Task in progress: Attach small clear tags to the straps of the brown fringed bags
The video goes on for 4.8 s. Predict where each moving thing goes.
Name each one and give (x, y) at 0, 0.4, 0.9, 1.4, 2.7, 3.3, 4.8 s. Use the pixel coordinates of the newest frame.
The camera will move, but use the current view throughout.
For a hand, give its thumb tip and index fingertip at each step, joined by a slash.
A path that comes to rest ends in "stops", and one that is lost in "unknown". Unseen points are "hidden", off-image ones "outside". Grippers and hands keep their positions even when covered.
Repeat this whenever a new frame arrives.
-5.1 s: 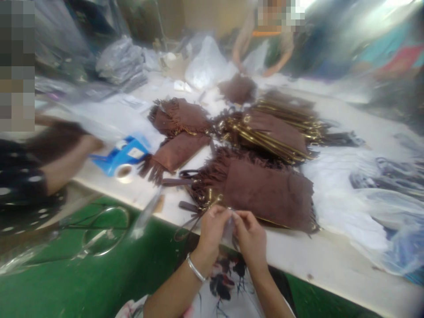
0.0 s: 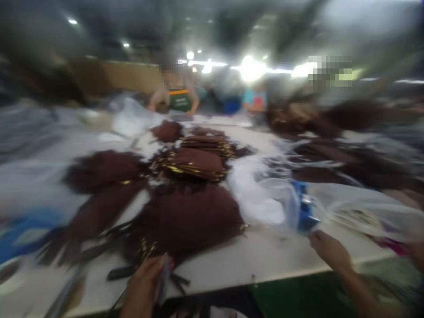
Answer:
small clear plastic wrap: (163, 278) (158, 279) (152, 280) (151, 280) (155, 282) (159, 278) (168, 278)
left hand: (168, 258)/(163, 259) (161, 258)/(161, 260) (157, 259)/(158, 261) (155, 260)/(157, 262) (156, 264)/(157, 261) (158, 258)/(161, 260) (163, 265)/(163, 267)
right hand: (303, 232)/(305, 238) (181, 262)/(180, 270) (164, 256)/(159, 266) (164, 256)/(156, 265) (168, 251)/(163, 244) (163, 265)/(162, 263) (166, 272)/(165, 263)

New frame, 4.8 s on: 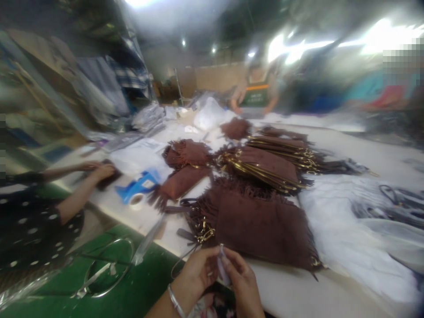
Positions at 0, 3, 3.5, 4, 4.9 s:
small clear plastic wrap: (223, 265) outside (281, 282) (226, 253) (226, 253)
long clear plastic sleeve: hidden hidden hidden (205, 294) (164, 301)
brown bag wrist strap: (182, 263) (182, 263) (182, 263) (182, 263) (188, 270)
left hand: (219, 250)/(218, 252) outside unknown
right hand: (224, 259)/(221, 250) outside (333, 304)/(333, 311) (248, 266)/(247, 277) (190, 273)/(192, 274)

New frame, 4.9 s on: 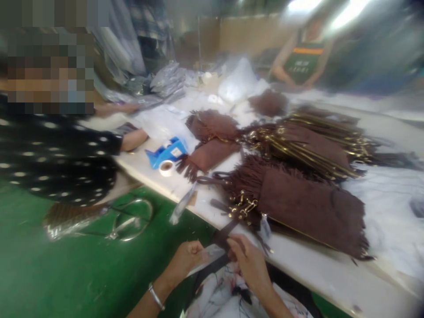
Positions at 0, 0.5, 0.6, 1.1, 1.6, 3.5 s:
long clear plastic sleeve: (207, 258) (192, 255) (191, 261) (194, 260) (182, 259) (218, 234)
brown bag wrist strap: (223, 236) (220, 227) (221, 232) (221, 232) (221, 233) (230, 222)
left hand: (211, 254)/(205, 259) (194, 254)/(190, 261) (194, 255)/(190, 262) (200, 255)/(196, 261) (198, 256)/(197, 261) (220, 232)/(215, 240)
right hand: (232, 239)/(231, 240) (216, 230)/(219, 234) (216, 232)/(218, 235) (216, 234)/(218, 237) (217, 233)/(219, 236) (254, 225)/(250, 207)

